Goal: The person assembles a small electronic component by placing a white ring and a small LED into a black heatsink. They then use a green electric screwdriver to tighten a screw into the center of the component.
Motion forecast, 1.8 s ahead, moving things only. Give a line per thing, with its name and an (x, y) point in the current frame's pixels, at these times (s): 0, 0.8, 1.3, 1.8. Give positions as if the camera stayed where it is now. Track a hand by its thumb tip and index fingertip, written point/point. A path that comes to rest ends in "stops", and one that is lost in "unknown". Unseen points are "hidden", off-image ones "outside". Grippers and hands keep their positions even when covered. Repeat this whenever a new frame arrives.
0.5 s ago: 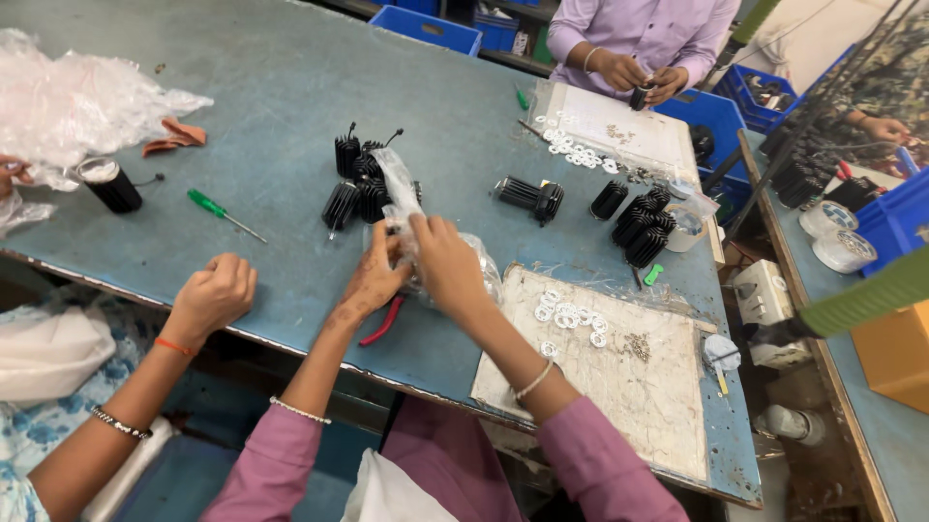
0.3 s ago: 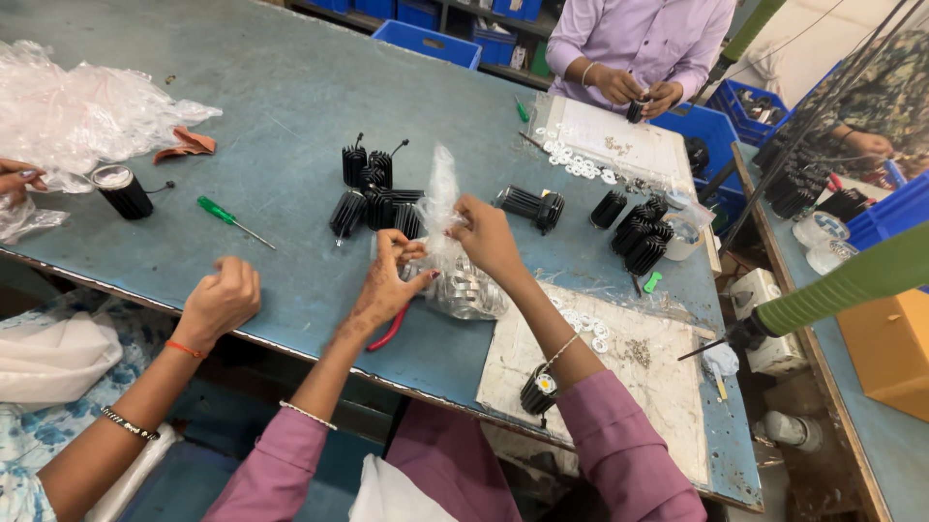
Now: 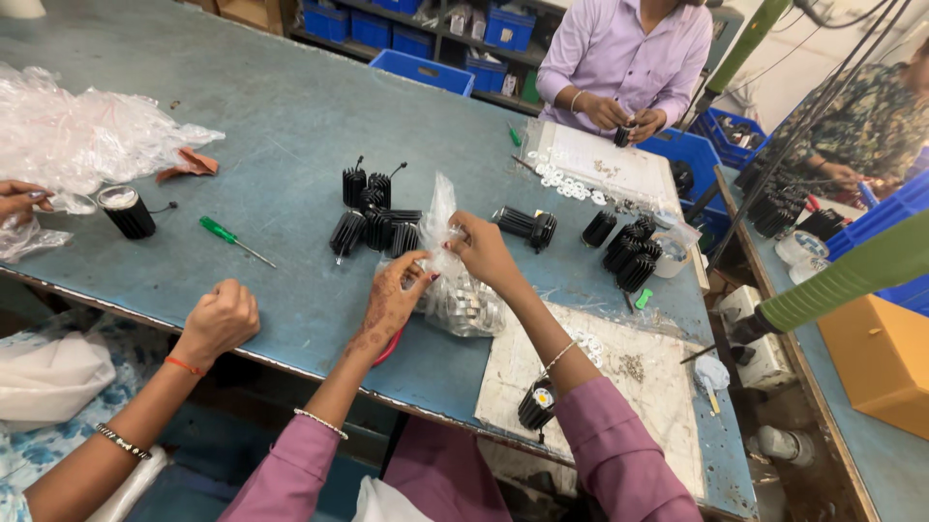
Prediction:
clear plastic bag of small parts: (456, 290) (446, 284) (439, 305) (442, 316)
left hand: (442, 271)/(433, 247) (421, 244)/(425, 231) (440, 280)/(445, 280) (463, 295)/(448, 274)
right hand: (441, 240)/(447, 221) (456, 265)/(447, 250) (463, 297)/(455, 268) (462, 274)/(463, 267)

